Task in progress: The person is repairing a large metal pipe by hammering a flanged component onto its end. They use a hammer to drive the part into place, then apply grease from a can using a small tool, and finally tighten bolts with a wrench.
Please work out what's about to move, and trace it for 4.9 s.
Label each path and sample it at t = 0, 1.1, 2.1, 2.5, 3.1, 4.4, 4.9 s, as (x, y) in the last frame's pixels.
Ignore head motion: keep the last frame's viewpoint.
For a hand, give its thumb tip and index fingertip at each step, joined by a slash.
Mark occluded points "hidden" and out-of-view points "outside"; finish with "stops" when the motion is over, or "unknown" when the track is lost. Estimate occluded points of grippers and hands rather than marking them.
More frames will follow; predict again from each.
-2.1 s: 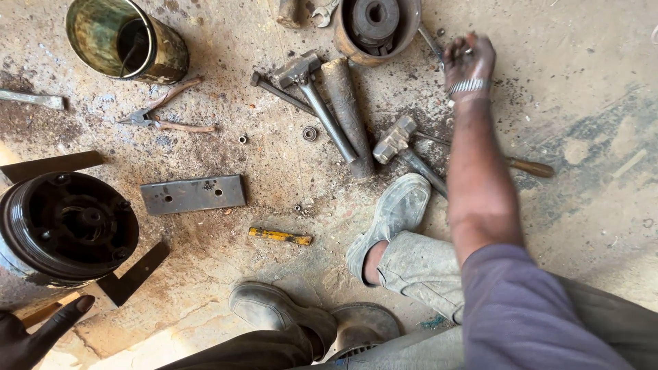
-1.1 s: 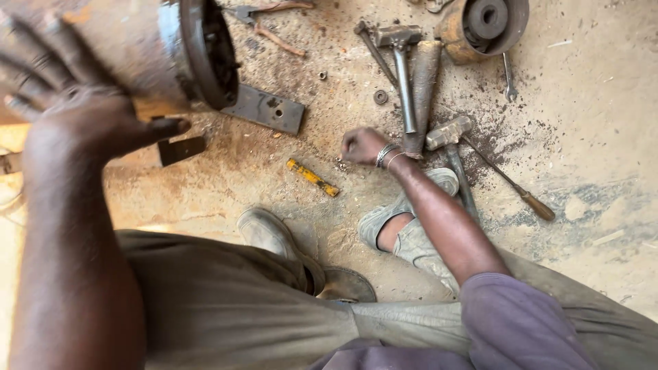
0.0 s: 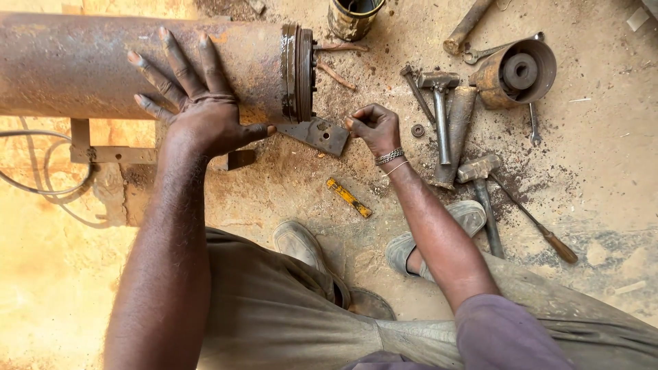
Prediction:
small steel nut: (349, 119) (317, 91) (316, 90) (315, 87) hidden (303, 82) hidden
left hand: (273, 133)/(222, 104) (267, 132)/(199, 51) (269, 132)/(196, 49) (273, 132)/(205, 60) (277, 101)/(205, 23) (270, 129)/(221, 75) (276, 138)/(230, 77)
right hand: (350, 118)/(354, 114) (318, 89)/(315, 85) (319, 81)/(310, 101) (317, 82)/(311, 86) (313, 70)/(305, 58) (302, 78)/(294, 84) (389, 142)/(388, 136)

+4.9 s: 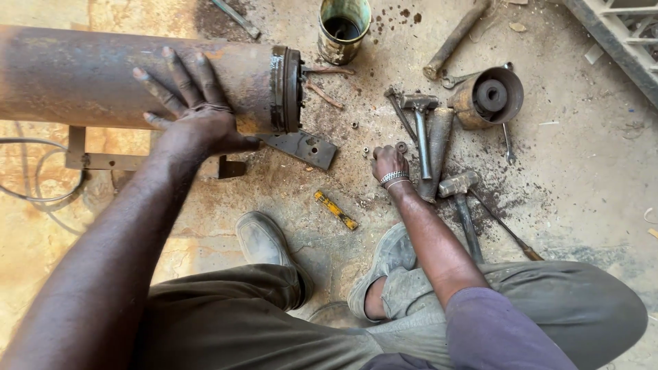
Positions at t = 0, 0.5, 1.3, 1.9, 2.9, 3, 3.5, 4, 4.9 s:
small steel nut: (374, 160) (305, 121) (307, 114) hidden hidden hidden hidden hidden hidden
small steel nut: (365, 151) hidden hidden hidden hidden hidden (370, 149) (331, 92) (310, 71)
right hand: (375, 160)/(374, 153) (312, 122)/(313, 111) (310, 109)/(310, 115) (309, 98)/(311, 105) (312, 106)/(312, 109) (332, 117)/(331, 116) (369, 146)/(367, 137) (333, 100)/(334, 90) (314, 82)/(313, 71)

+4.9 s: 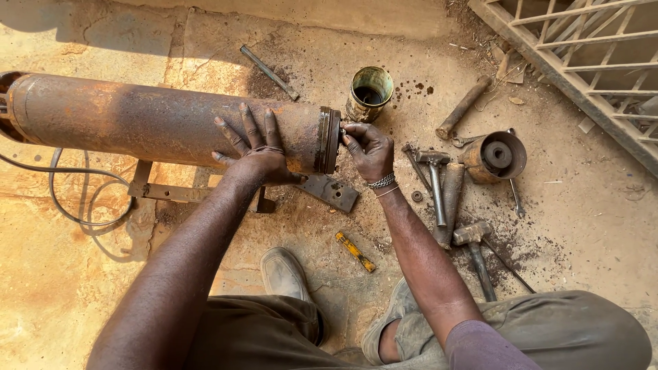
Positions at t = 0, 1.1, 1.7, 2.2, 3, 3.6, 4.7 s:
small steel nut: hidden hidden hidden hidden (386, 206) (343, 124) (342, 124)
left hand: (307, 180)/(286, 163) (306, 179)/(282, 163) (307, 181)/(283, 169) (306, 180)/(282, 170) (302, 184)/(278, 162) (301, 186)/(276, 157) (304, 186)/(277, 144)
right hand: (346, 136)/(346, 128) (346, 129)/(345, 131) (349, 120)/(348, 123) (344, 123)/(340, 132) (385, 203)/(389, 196) (349, 125)/(353, 122) (339, 121)/(342, 117)

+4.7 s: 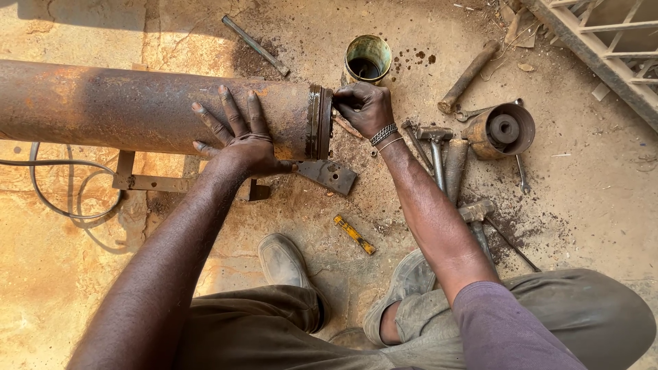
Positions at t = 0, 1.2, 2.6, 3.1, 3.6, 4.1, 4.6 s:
silver combination wrench: (521, 173) (521, 173) (562, 153) (440, 154) (346, 173) (337, 176) (334, 169)
left hand: (298, 171)/(267, 126) (285, 169)/(252, 108) (252, 178)/(229, 150) (269, 163)/(258, 88) (308, 163)/(345, 104) (343, 152)/(370, 131) (352, 155)/(376, 113)
right hand: (332, 98)/(335, 93) (326, 85)/(329, 106) (554, 152)/(560, 152) (425, 155)/(427, 161) (353, 155)/(343, 163) (329, 187)/(335, 166) (334, 182)/(339, 153)

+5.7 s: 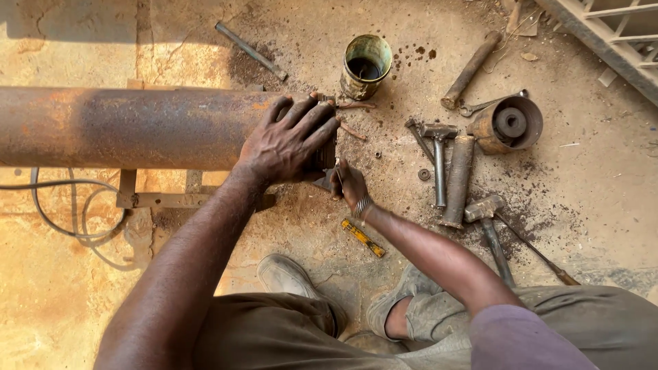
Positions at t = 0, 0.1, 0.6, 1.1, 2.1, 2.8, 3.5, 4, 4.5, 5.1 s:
silver combination wrench: (339, 177) (339, 187) (346, 131) (349, 194) (340, 142) (339, 160) (337, 148) (336, 144) (340, 179) (342, 110)
left hand: (321, 181)/(336, 113) (318, 184)/(337, 115) (308, 135)/(325, 95) (311, 129)/(326, 95) (318, 179)/(326, 102) (312, 163)/(323, 101) (317, 182)/(320, 107) stops
right hand: (337, 150)/(332, 171) (339, 193)/(338, 190) (346, 92)/(346, 106) (344, 205)/(350, 193) (340, 110)/(334, 122) (344, 143)/(340, 174) (343, 129)/(334, 141) (341, 121)/(332, 133) (338, 183)/(345, 171) (335, 63)/(340, 68)

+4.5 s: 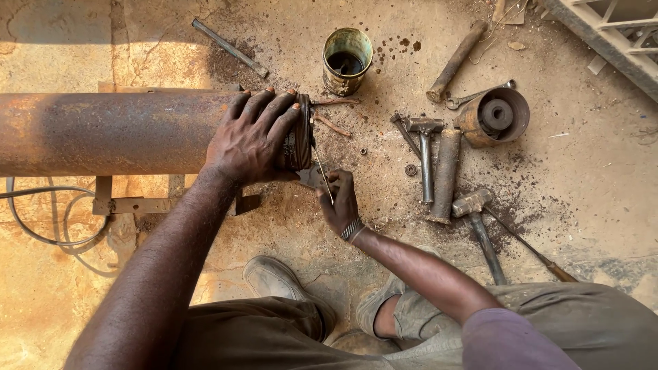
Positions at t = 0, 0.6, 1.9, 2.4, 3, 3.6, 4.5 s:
silver combination wrench: (324, 177) (324, 106) (326, 127) (329, 179) (324, 167) (336, 130) (329, 144)
left hand: (299, 185)/(295, 104) (301, 185)/(297, 106) (303, 179)/(302, 102) (301, 176)/(303, 101) (303, 184)/(301, 104) (300, 179)/(299, 101) (306, 174)/(305, 94)
right hand: (321, 182)/(328, 169) (313, 58)/(320, 63) (324, 107)/(317, 115) (332, 201)/(336, 179) (338, 173)/(334, 161) (338, 117)/(332, 130) (345, 172)/(345, 174)

